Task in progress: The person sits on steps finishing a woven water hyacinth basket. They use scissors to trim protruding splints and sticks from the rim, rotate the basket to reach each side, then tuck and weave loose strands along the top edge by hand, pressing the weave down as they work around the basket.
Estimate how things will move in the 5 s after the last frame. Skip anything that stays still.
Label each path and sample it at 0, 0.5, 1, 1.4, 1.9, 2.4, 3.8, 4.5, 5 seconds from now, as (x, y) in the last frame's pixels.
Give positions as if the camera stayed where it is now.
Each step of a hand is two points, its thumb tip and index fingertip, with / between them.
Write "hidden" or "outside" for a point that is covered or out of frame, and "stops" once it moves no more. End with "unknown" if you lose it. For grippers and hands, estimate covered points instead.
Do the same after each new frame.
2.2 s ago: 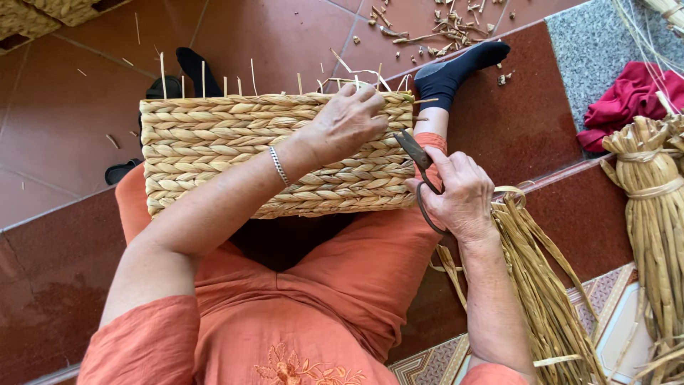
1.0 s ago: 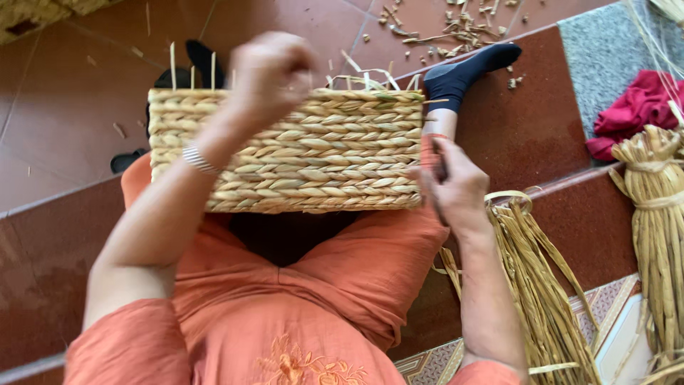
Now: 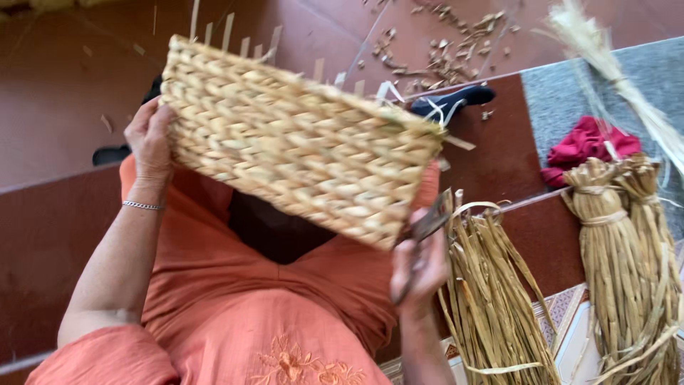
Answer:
woven water hyacinth basket: (299, 141) (337, 195) (331, 196) (313, 219) (309, 217) (308, 218) (310, 219) (291, 230) (300, 223)
dark metal scissors: (421, 235) (315, 325) (333, 260) (430, 251) (366, 195) (360, 191) (349, 206) (406, 198) (402, 187)
left hand: (167, 105)/(171, 94) (216, 126)/(221, 123) (256, 171)/(256, 133) (227, 182)/(226, 152) (241, 155)/(231, 113) (287, 141)/(287, 130) (276, 178)/(287, 169) (281, 211)/(257, 180) (289, 209)/(268, 186)
right hand: (406, 244)/(428, 215) (289, 345)/(338, 289) (313, 304)/(326, 228) (389, 239)/(428, 196) (349, 212)/(371, 163) (351, 210)/(365, 159) (340, 226)/(356, 175) (373, 234)/(396, 157) (373, 214)/(375, 137)

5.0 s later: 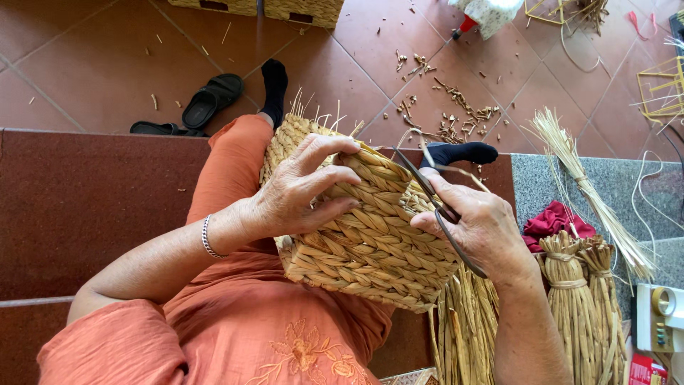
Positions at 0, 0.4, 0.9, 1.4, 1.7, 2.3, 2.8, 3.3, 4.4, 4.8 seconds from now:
woven water hyacinth basket: (363, 214) (362, 216) (361, 216) (363, 219) (372, 222) (370, 193) (326, 127) (321, 159) (318, 173) (318, 173)
dark metal scissors: (438, 209) (437, 212) (438, 208) (481, 177) (447, 194) (441, 158) (391, 218) (379, 282) (373, 269) (376, 268)
left hand: (354, 204)/(353, 178) (353, 206)/(352, 182) (352, 211)/(351, 189) (342, 213)/(347, 184) (296, 220)/(302, 183) (280, 187)/(311, 200) (281, 142)/(279, 123) (285, 183)/(274, 152) (283, 188)/(268, 157) (282, 188)/(269, 158)
right hand: (412, 224)/(425, 169) (409, 225)/(425, 168) (413, 218)/(424, 169) (454, 181)/(462, 164) (423, 194)/(426, 165) (425, 160)/(433, 133) (377, 209)/(384, 199) (388, 275)/(366, 264) (368, 258)/(364, 263) (375, 261)/(360, 258)

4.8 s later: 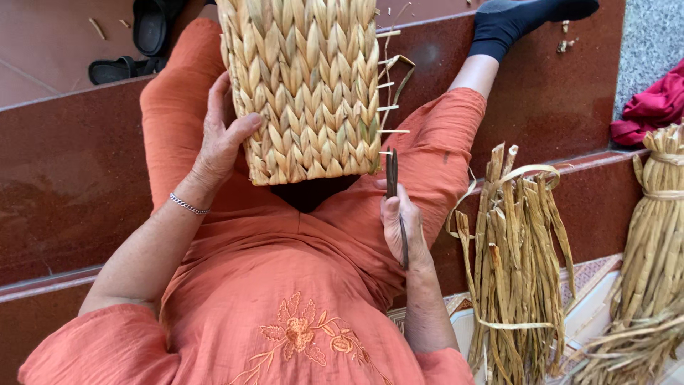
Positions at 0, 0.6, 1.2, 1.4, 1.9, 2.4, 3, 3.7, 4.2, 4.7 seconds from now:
dark metal scissors: (395, 201) (404, 194) (396, 181) (397, 182) (400, 172) (401, 160) (399, 158) (401, 144) (401, 139) (398, 137)
right hand: (391, 197)/(378, 185) (395, 193)/(393, 178) (381, 173)/(394, 156) (385, 171)/(390, 161) (402, 170)/(386, 163) (396, 152)/(384, 140) (393, 151)/(383, 148) (395, 141)/(390, 127) (393, 132)/(388, 125) (394, 135)/(381, 125)

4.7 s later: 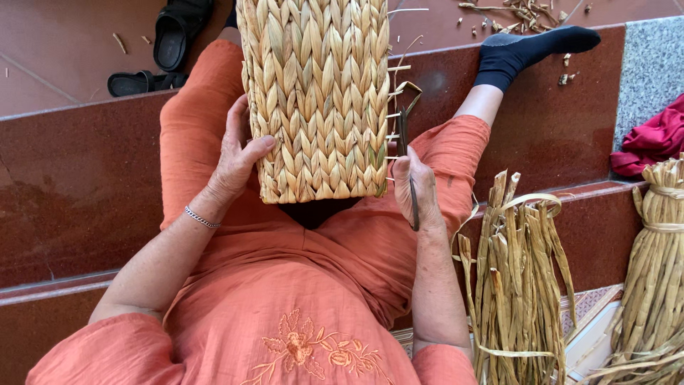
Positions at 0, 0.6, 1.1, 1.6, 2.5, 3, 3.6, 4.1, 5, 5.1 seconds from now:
woven water hyacinth basket: (315, 94) (316, 90) (314, 91) (315, 91) (317, 84) (316, 83) (313, 70) (318, 57) (315, 46) (317, 50)
dark metal scissors: (406, 160) (405, 151) (405, 144) (415, 145) (409, 119) (420, 118) (409, 85) (407, 65) (413, 55) (411, 55)
left hand: (270, 141)/(249, 93) (269, 141)/(249, 93) (269, 143)/(248, 95) (269, 142)/(248, 95) (271, 142)/(251, 94) (270, 142)/(250, 95) (269, 142)/(249, 94) (273, 143)/(252, 96) (354, 87)/(352, 41) (362, 93)/(359, 44)
right hand: (403, 159)/(390, 148) (410, 148)/(386, 146) (406, 136)/(386, 130) (411, 140)/(399, 147) (401, 108)/(395, 112) (419, 108)/(400, 114) (408, 71)/(394, 95) (407, 48)/(390, 65) (405, 40)/(401, 58) (405, 37)/(398, 53)

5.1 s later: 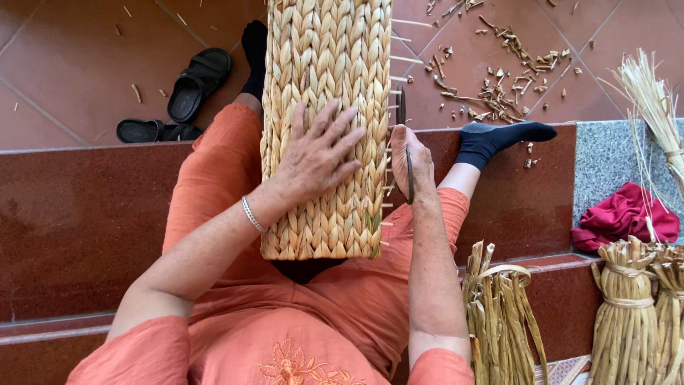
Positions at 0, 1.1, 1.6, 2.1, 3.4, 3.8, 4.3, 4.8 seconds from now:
dark metal scissors: (404, 139) (407, 130) (409, 131) (411, 120) (411, 100) (411, 95) (412, 101) (412, 88)
left hand: (362, 166)/(363, 128) (359, 178)/(363, 142) stops
right hand: (400, 127)/(393, 134) (401, 121)/(400, 130) (405, 119)/(397, 135) (408, 105)/(398, 116) (407, 84)/(400, 101) (407, 78)/(399, 104) (411, 84)/(393, 101) (413, 71)/(396, 89)

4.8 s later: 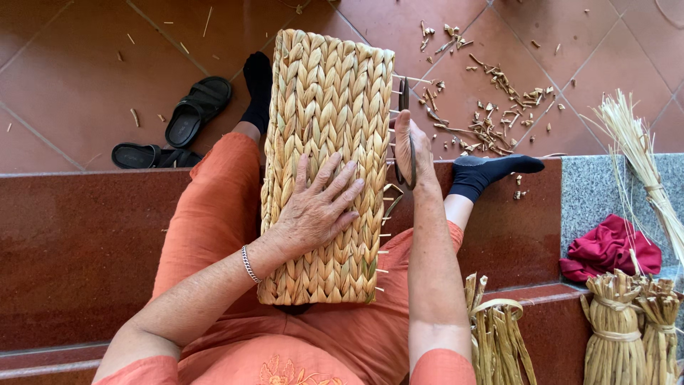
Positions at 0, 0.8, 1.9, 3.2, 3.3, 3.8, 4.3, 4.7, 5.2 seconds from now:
woven water hyacinth basket: (326, 169) (324, 172) (263, 174) (332, 189) (332, 190) (326, 201) (325, 202) (328, 200) (329, 196)
dark metal scissors: (406, 126) (425, 119) (375, 210) (416, 248) (415, 249) (408, 253) (407, 254) (408, 253) (424, 253)
left hand: (356, 216)/(360, 180) (352, 217)/(357, 182) (185, 147)/(175, 133) (377, 211)/(379, 209) (381, 211)/(381, 208) (377, 214)/(376, 210) (377, 215)/(375, 212) (383, 214)/(378, 210) (380, 211)/(379, 213)
right hand: (408, 112)/(391, 124) (441, 103)/(406, 117) (364, 201)/(357, 201) (402, 245)/(406, 235) (400, 245)/(404, 235) (398, 244)/(400, 236) (396, 245)/(399, 236) (398, 245)/(400, 236) (406, 244)/(420, 233)

